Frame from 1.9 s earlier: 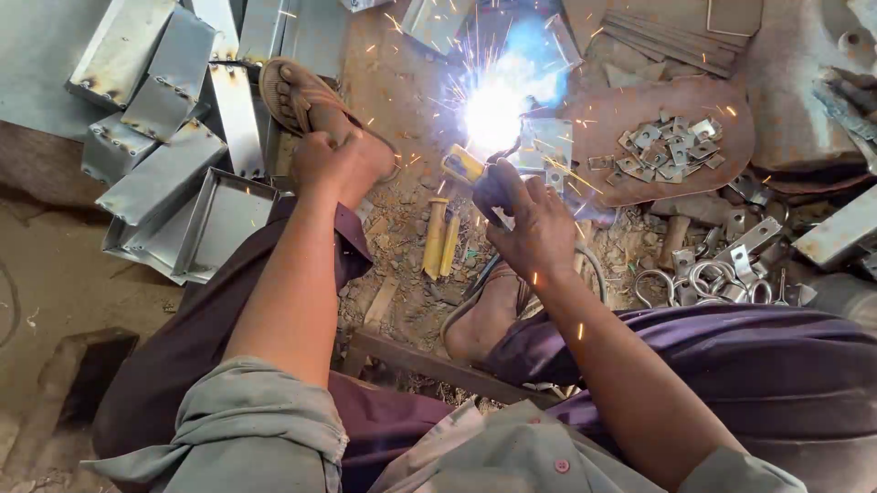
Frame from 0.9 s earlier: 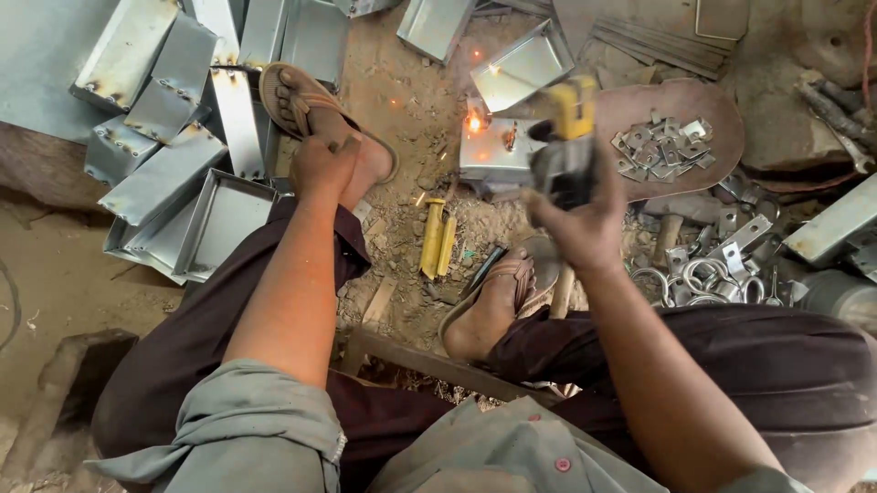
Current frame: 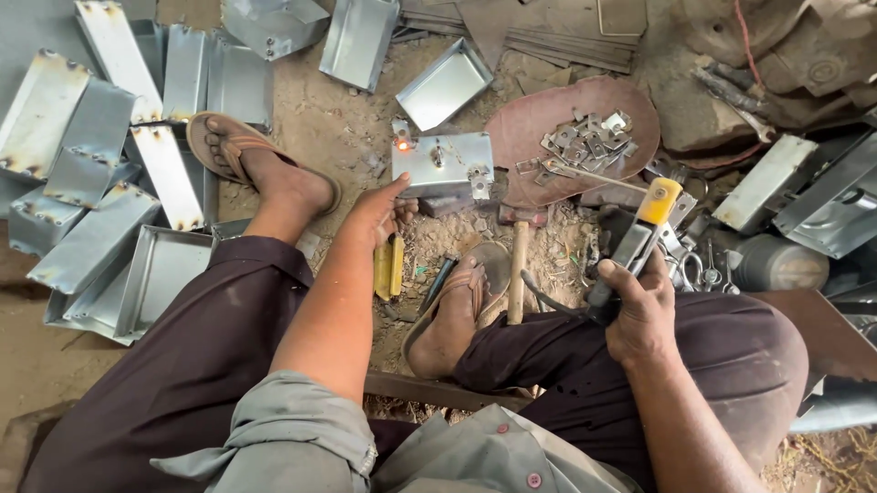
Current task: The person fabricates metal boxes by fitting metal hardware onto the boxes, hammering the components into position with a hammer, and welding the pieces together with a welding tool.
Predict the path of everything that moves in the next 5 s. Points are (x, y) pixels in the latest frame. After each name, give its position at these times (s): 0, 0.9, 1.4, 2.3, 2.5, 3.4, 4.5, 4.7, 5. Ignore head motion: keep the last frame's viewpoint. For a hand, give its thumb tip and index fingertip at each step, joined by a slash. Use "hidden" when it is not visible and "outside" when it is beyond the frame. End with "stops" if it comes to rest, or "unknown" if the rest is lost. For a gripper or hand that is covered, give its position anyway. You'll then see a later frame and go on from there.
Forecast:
yellow and black welding electrode holder: (636, 244) (616, 241) (610, 234) (612, 183) (595, 157) (611, 163) (600, 160) stops
sheet-metal box with bracket: (443, 163) (852, 199) hidden hidden hidden hidden hidden hidden hidden
open sheet-metal box: (444, 85) (444, 85) (444, 85) (444, 85) (444, 85) (444, 85) (428, 75) (436, 53) (413, 124)
left hand: (406, 179)/(408, 192) (524, 174)/(494, 118) outside (413, 244)/(407, 231) (409, 251)/(404, 243) (347, 231)/(341, 228) (378, 235)/(374, 227) (353, 232)/(351, 229) (420, 278)/(414, 273)
right hand: (605, 267)/(621, 231) (594, 251)/(612, 239) (586, 260)/(609, 240) (603, 187)/(593, 186) (588, 165)/(583, 160) (599, 155)/(637, 156) (387, 117)/(397, 108) (415, 72)/(404, 63) (445, 160)/(431, 142)

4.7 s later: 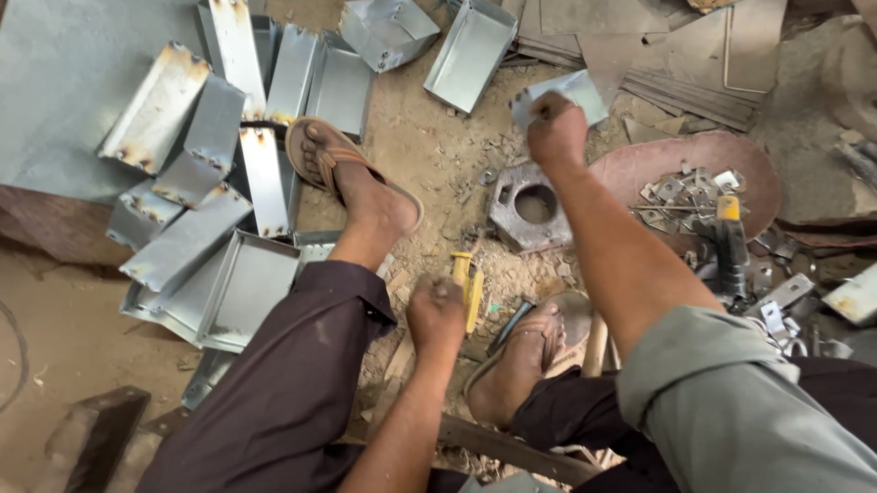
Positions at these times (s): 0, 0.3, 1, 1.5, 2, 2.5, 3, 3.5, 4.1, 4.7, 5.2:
open sheet-metal box: (562, 103) (534, 181) (541, 217) (547, 218) (543, 227) stops
wooden-handled hammer: (596, 342) (596, 342) (596, 342) (596, 342) (606, 309) (626, 337) (673, 347) (659, 307) (640, 256) (759, 257) outside
dark steel punch: (511, 325) (514, 320) (507, 316) (472, 234) (525, 192) (528, 190) (529, 187) (535, 200) (540, 198) (544, 201) (525, 200)
left hand: (458, 286)/(454, 280) (509, 340)/(502, 333) (502, 336)/(492, 315) (500, 244)/(483, 220) (550, 200)/(537, 194) (551, 209)/(535, 195) (548, 212)/(541, 190) (543, 217)/(535, 205) (546, 217)/(543, 202) (548, 223)/(542, 208) (535, 220)/(527, 205)
right hand: (541, 122)/(532, 111) (565, 225)/(556, 205) (548, 252)/(565, 248) (547, 253)/(568, 251) (584, 341)/(617, 326) (620, 332)/(619, 341) (663, 409)/(655, 372) (872, 458)/outside (623, 346)/(629, 332) (805, 365)/(808, 365) (791, 339)/(824, 330)

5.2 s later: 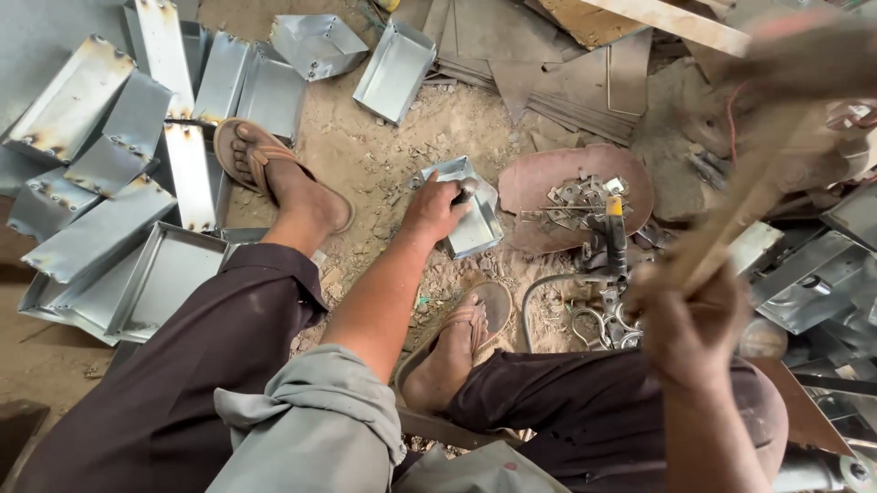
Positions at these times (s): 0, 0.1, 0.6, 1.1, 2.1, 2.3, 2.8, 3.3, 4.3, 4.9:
wooden-handled hammer: (733, 199) (796, 258) (542, 221) (578, 299) (570, 221) (548, 219) (572, 308) (536, 330) stops
dark steel punch: (463, 193) (462, 194) (461, 187) (425, 184) (470, 193) (457, 196) (443, 219) (450, 301) (437, 311) (437, 311)
left hand: (469, 205)/(463, 192) (470, 205)/(464, 194) (471, 201)/(463, 184) (442, 181)/(429, 182) (473, 202)/(469, 190) (465, 203)/(463, 188) (459, 222)/(447, 237) (459, 312)/(443, 306) (535, 307)/(526, 295) (572, 303)/(579, 283)
right hand: (646, 264)/(666, 255) (708, 252)/(733, 247) (534, 292)/(538, 284) (566, 335)/(563, 335) (558, 278)/(566, 270) (544, 289)/(544, 274) (559, 332)/(556, 335) (636, 299)/(638, 300) (645, 300)/(665, 299) (577, 275)/(557, 287)

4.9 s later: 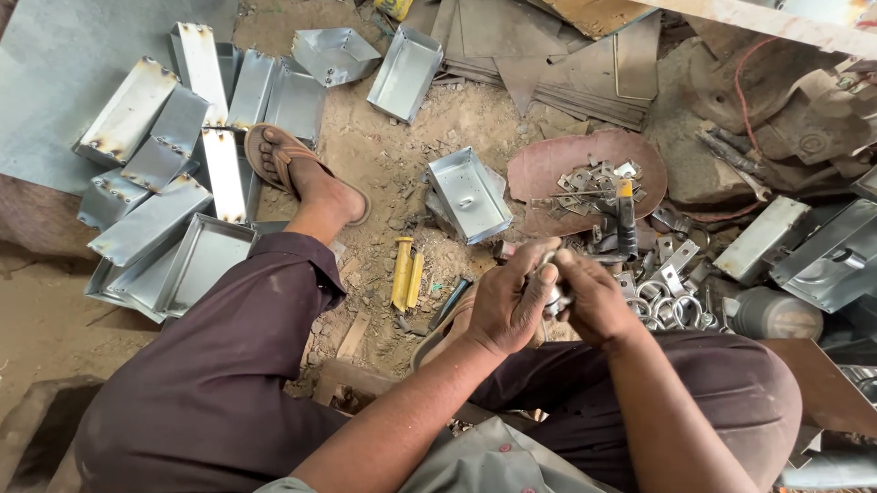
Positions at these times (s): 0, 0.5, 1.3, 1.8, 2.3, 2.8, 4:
wooden-handled hammer: (532, 329) (532, 329) (538, 274) (501, 234) (450, 180) (449, 178) (472, 203)
shiny metal ring latch: (551, 283) (494, 220) (452, 179) (452, 186) (452, 183) (454, 192) (454, 192)
left hand: (550, 273)/(562, 259) (490, 238)/(500, 221) (460, 202)/(454, 181) (456, 208)/(438, 161) (454, 207)/(442, 164) (452, 223)/(421, 195) (451, 221)/(424, 193)
right hand: (567, 257)/(549, 269) (548, 244)/(540, 259) (537, 301)/(539, 293) (646, 261)/(667, 233) (507, 263)/(515, 231) (500, 243)/(510, 227) (512, 276)/(514, 253)

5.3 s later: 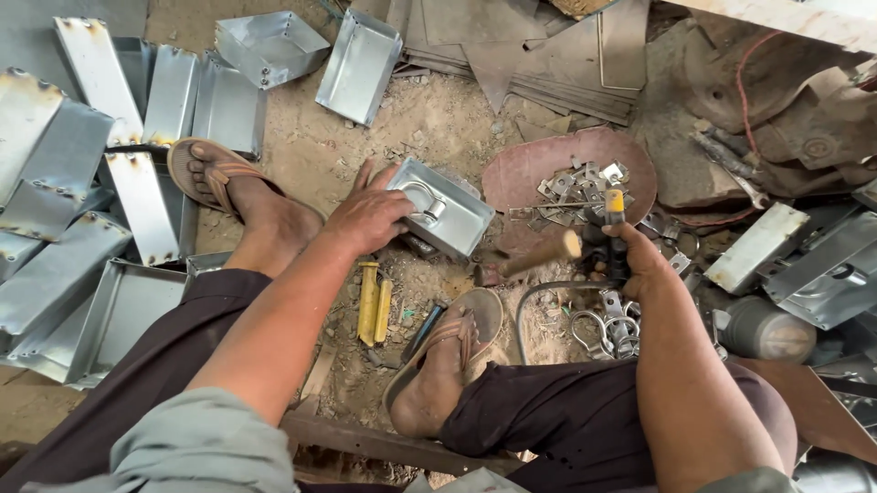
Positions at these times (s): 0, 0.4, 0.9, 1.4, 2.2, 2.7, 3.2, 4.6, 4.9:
yellow and black welding electrode holder: (617, 236) (674, 235) (552, 234) (511, 249) (506, 252) (505, 251) (543, 249) (514, 248) (525, 252)
open sheet-metal box: (440, 208) (417, 200) (435, 203) (426, 202) (426, 200) (428, 200) (422, 197) (409, 187) (410, 193)
left hand: (391, 222)/(408, 215) (421, 230)/(412, 217) (405, 202)/(417, 208) (407, 210)/(411, 220) (410, 209)/(411, 215) (409, 209)/(408, 207) (444, 235)/(426, 216) (420, 166)/(417, 170) (417, 166)/(416, 168)
right hand: (608, 228)/(596, 238) (654, 225)/(638, 212) (509, 278)/(550, 241) (480, 294)/(527, 248) (476, 295)/(520, 246) (479, 300)/(505, 258) (500, 290)/(552, 239) (484, 291)/(532, 229) (488, 294)/(542, 232)

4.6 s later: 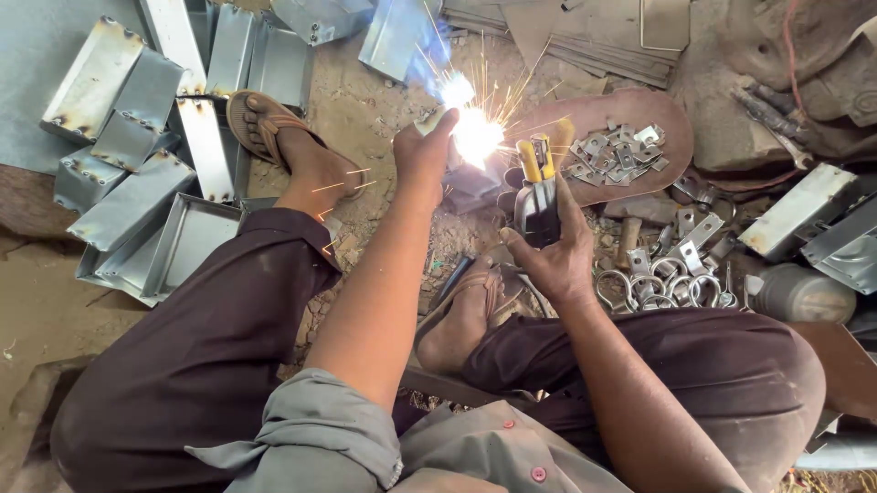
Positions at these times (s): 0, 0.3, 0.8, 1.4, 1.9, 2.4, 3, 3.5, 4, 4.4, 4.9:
yellow and black welding electrode holder: (540, 192) (550, 193) (534, 198) (534, 203) (567, 183) (512, 178) (482, 180) (488, 173) (490, 166) (481, 171) (479, 168)
open sheet-metal box: (443, 137) (443, 143) (443, 143) (447, 152) (450, 159) (421, 170) stops
left hand: (453, 115)/(452, 121) (451, 114)/(450, 118) (448, 114)/(448, 118) (434, 124)/(441, 122) (427, 120)/(426, 135) (368, 144)/(387, 154) (374, 152)/(393, 158) (372, 151)/(385, 158) (374, 145)/(387, 157) (381, 139)/(392, 152) (364, 135)/(381, 147)
right hand: (509, 234)/(560, 174) (512, 235)/(569, 175) (504, 241)/(555, 177) (504, 242)/(552, 184) (521, 224)/(581, 175) (478, 214)/(519, 170) (449, 222)/(473, 185) (460, 215)/(471, 184) (458, 216)/(510, 156) (454, 221)/(505, 155) (456, 219)/(498, 157)

